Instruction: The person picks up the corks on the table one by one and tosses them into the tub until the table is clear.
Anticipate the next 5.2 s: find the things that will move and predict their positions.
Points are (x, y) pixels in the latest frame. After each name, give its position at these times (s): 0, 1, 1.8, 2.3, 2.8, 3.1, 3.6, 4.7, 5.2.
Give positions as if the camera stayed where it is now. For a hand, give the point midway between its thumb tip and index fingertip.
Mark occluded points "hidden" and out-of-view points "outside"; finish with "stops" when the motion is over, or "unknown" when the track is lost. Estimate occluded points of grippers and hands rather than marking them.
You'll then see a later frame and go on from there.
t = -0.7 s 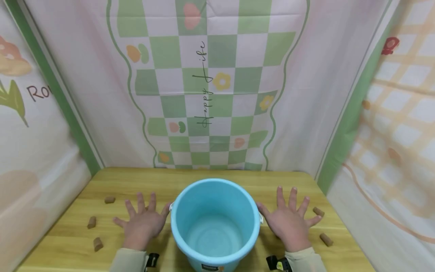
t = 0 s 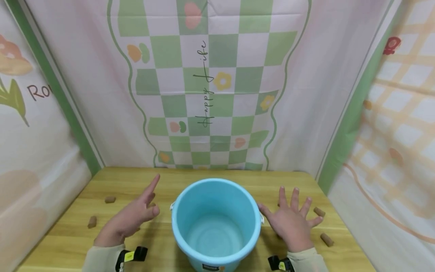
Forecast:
left hand: (170, 187) (192, 205) (190, 206) stops
right hand: (280, 196) (280, 198) (281, 198) (281, 194) (300, 186) (319, 182) (345, 188) (354, 230) (344, 230)

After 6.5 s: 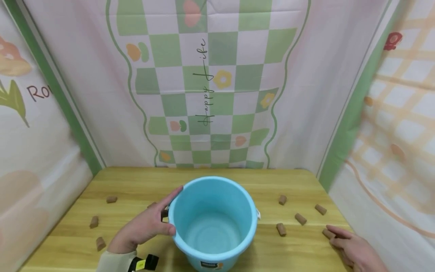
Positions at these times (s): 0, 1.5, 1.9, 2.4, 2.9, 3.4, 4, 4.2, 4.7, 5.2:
brown cork: (329, 234) (329, 232) (330, 229) (333, 211) (310, 192) (285, 183) (261, 186) (253, 187) (244, 190) (240, 193)
right hand: (336, 232) (339, 230) (343, 228) (345, 209) (323, 190) (295, 180) (271, 184) (264, 185) (255, 188) (250, 190)

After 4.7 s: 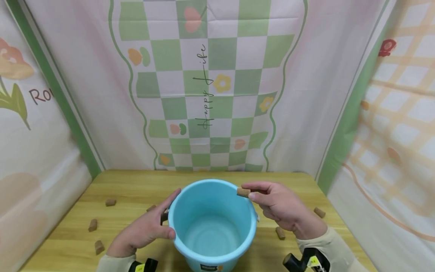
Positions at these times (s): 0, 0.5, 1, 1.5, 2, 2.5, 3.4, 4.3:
brown cork: (243, 193) (239, 196) (235, 198) (232, 205) (203, 241) stops
right hand: (254, 190) (250, 192) (246, 196) (244, 195) (248, 194) (253, 191) (282, 188) (320, 192)

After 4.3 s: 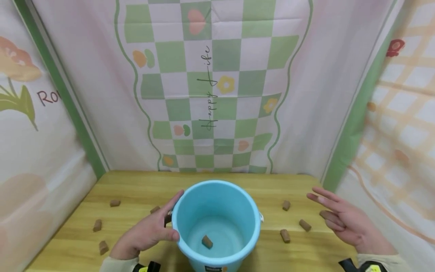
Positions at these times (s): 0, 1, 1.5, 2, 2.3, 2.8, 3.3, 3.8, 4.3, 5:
right hand: (326, 194) (344, 205) (347, 210) (345, 213) (345, 214) (342, 213) (335, 211) stops

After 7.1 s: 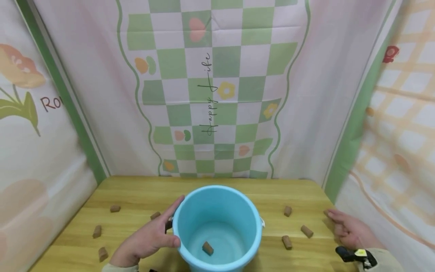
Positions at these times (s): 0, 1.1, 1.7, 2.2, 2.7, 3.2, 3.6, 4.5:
brown cork: (328, 214) (289, 186) (265, 192) (249, 203) (242, 207) (239, 207) (232, 243) (232, 243)
right hand: (337, 211) (298, 182) (273, 190) (256, 200) (250, 206) (246, 206) (247, 205) (264, 196)

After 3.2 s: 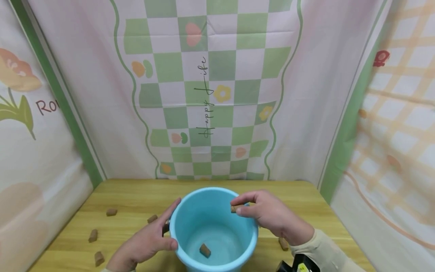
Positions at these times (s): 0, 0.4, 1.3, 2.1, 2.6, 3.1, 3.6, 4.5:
brown cork: (236, 209) (229, 244) stops
right hand: (243, 207) (243, 206) (260, 197) (299, 193) (315, 203) (315, 219) (314, 222) (309, 227)

